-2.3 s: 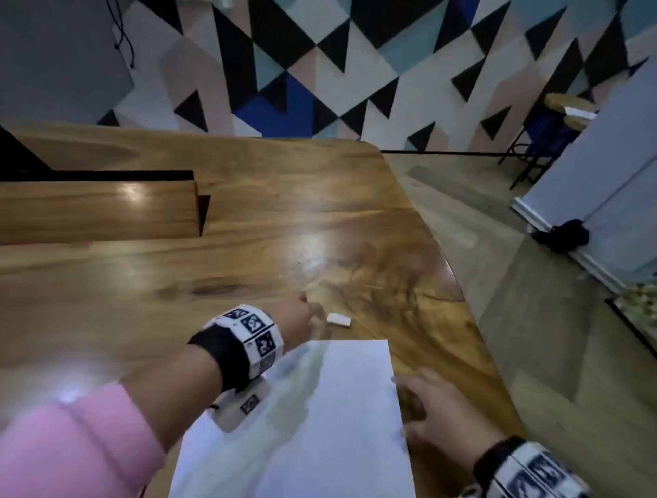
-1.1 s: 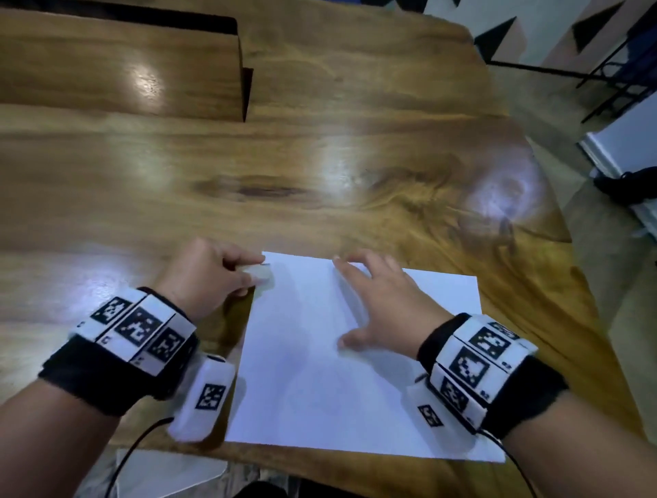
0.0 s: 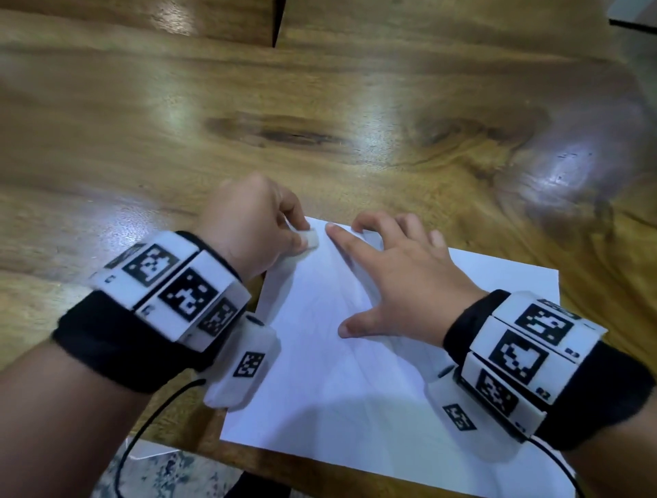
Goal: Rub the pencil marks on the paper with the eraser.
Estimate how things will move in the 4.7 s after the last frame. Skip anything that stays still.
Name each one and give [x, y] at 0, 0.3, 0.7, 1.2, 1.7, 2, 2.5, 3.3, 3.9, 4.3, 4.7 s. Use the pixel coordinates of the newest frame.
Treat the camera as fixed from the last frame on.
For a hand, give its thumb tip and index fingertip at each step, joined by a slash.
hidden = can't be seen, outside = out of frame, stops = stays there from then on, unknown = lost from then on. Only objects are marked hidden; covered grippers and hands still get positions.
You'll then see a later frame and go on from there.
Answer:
small white eraser: [308, 239] [311, 221] [313, 222] [302, 263] [293, 316] [289, 301] [284, 312] [312, 288] [324, 228] [313, 291] [325, 247]
left hand: [315, 240]/[309, 235] [321, 221]/[314, 216] [325, 222]/[318, 217] [314, 264]/[294, 262] [307, 313]/[296, 305] [302, 304]/[292, 297] [298, 310]/[288, 301] [325, 284]/[314, 276] [335, 230]/[328, 225] [320, 293]/[312, 284] [334, 248]/[327, 244]

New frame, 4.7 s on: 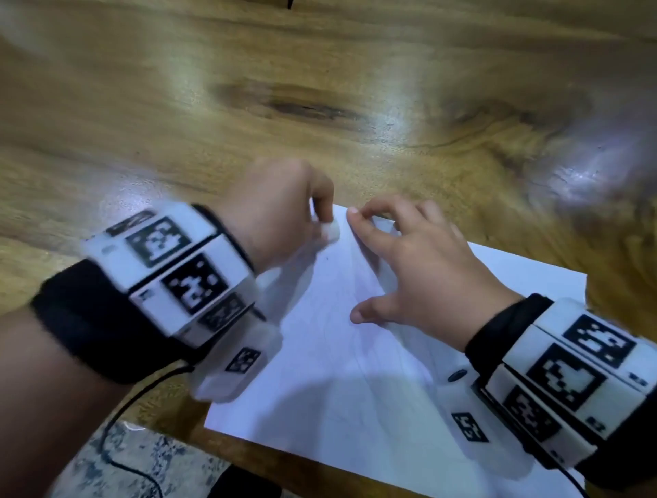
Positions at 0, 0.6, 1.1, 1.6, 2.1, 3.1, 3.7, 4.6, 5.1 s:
small white eraser: [330, 231] [331, 253] [333, 229] [329, 267] [318, 311] [315, 240] [286, 312] [302, 332] [328, 298]
left hand: [340, 233]/[332, 228] [341, 251]/[335, 240] [346, 224]/[337, 217] [335, 261]/[331, 259] [332, 307]/[320, 299] [328, 238]/[320, 224] [294, 308]/[289, 304] [316, 327]/[307, 316] [336, 292]/[332, 281]
right hand: [340, 319]/[338, 204] [341, 317]/[338, 203] [341, 314]/[340, 201] [342, 314]/[341, 201] [342, 314]/[343, 202] [334, 336]/[344, 201] [325, 335]/[347, 202] stops

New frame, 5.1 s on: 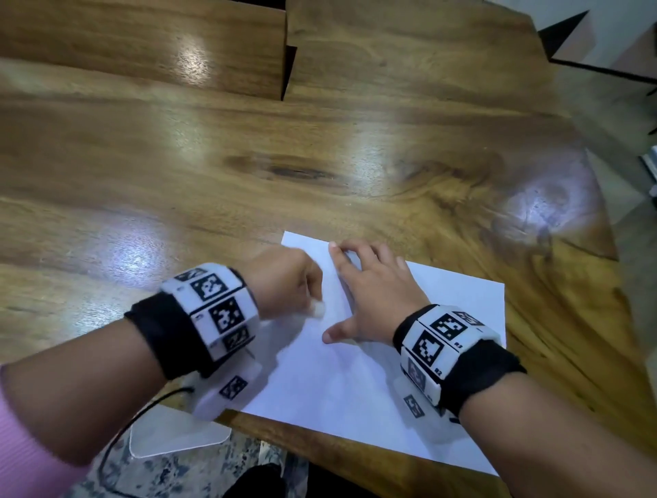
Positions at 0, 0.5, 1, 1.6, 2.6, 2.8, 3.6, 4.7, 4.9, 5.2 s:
small white eraser: [317, 308] [323, 268] [326, 289] [325, 256] [335, 248] [346, 277] [327, 268] [334, 304] [332, 346] [330, 328]
left hand: [323, 303]/[320, 296] [328, 264]/[327, 258] [332, 284]/[327, 284] [332, 260]/[328, 252] [344, 245]/[336, 243] [354, 271]/[348, 266] [329, 263]/[327, 259] [336, 295]/[332, 298] [333, 337]/[321, 345] [339, 321]/[331, 316]
right hand: [317, 335]/[329, 237] [318, 334]/[328, 237] [316, 335]/[329, 238] [340, 336]/[350, 243] [340, 335]/[351, 242] [340, 336]/[351, 242] [341, 335]/[351, 242] [341, 336]/[352, 243] [341, 335]/[352, 243] [359, 342]/[370, 252]

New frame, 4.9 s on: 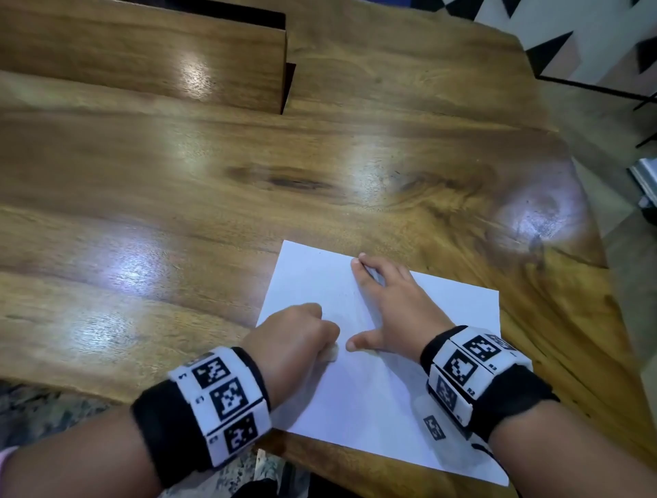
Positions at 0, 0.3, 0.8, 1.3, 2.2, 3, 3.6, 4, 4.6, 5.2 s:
small white eraser: [331, 352] [328, 335] [354, 297] [357, 280] [332, 371] [327, 353] [281, 345] [284, 314] [264, 348] [277, 352]
left hand: [332, 343]/[319, 352] [337, 328]/[329, 322] [360, 294]/[355, 287] [364, 274]/[360, 269] [345, 366]/[340, 361] [332, 350]/[329, 342] [293, 342]/[278, 340] [294, 311]/[284, 304] [274, 346]/[263, 349] [286, 357]/[274, 353]
right hand: [340, 342]/[349, 251] [357, 349]/[367, 260] [360, 349]/[370, 260] [360, 351]/[369, 260] [352, 364]/[371, 262] [354, 364]/[368, 264] [332, 365]/[334, 273] stops

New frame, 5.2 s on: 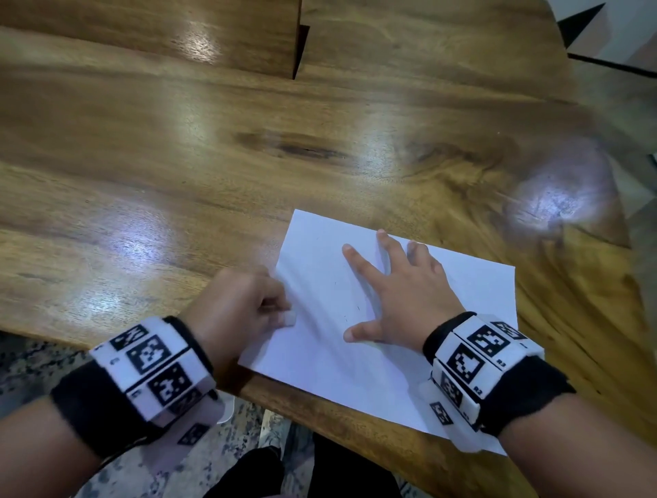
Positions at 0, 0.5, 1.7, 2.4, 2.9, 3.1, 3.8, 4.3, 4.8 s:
small white eraser: [286, 318] [277, 335] [299, 313] [295, 329] [305, 379] [307, 330] [318, 310] [318, 278] [321, 311]
left hand: [296, 324]/[284, 319] [288, 332]/[279, 329] [309, 310]/[296, 310] [305, 330]/[289, 331] [316, 380]/[303, 382] [317, 331]/[308, 330] [328, 308]/[320, 302] [328, 274]/[321, 268] [329, 307]/[321, 305]
right hand: [341, 333]/[347, 242] [338, 345]/[335, 257] [330, 366]/[329, 262] stops

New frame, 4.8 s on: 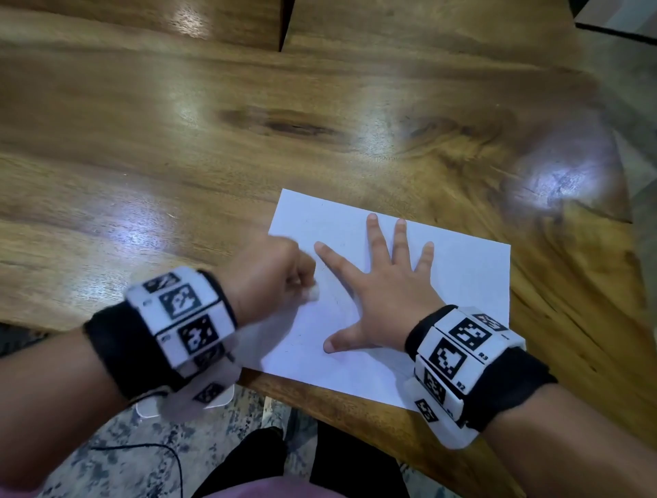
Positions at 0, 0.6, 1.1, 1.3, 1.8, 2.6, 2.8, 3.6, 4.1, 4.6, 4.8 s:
small white eraser: [310, 293] [307, 323] [301, 317] [300, 354] [302, 306] [329, 300] [332, 288] [332, 343] [342, 326] [347, 330] [337, 331]
left hand: [318, 288]/[309, 287] [316, 323]/[310, 318] [307, 320]/[296, 320] [300, 351]/[299, 353] [306, 305]/[302, 306] [340, 292]/[333, 288] [337, 281]/[328, 284] [346, 343]/[331, 345] [354, 318]/[348, 313] [352, 323]/[345, 330] [343, 331]/[336, 330]
right hand: [322, 350]/[320, 243] [322, 349]/[320, 242] [322, 349]/[320, 243] [322, 350]/[320, 242] [323, 350]/[321, 242] [352, 350]/[350, 237] [352, 350]/[350, 236] [352, 349]/[350, 237] [362, 364]/[352, 238] stops

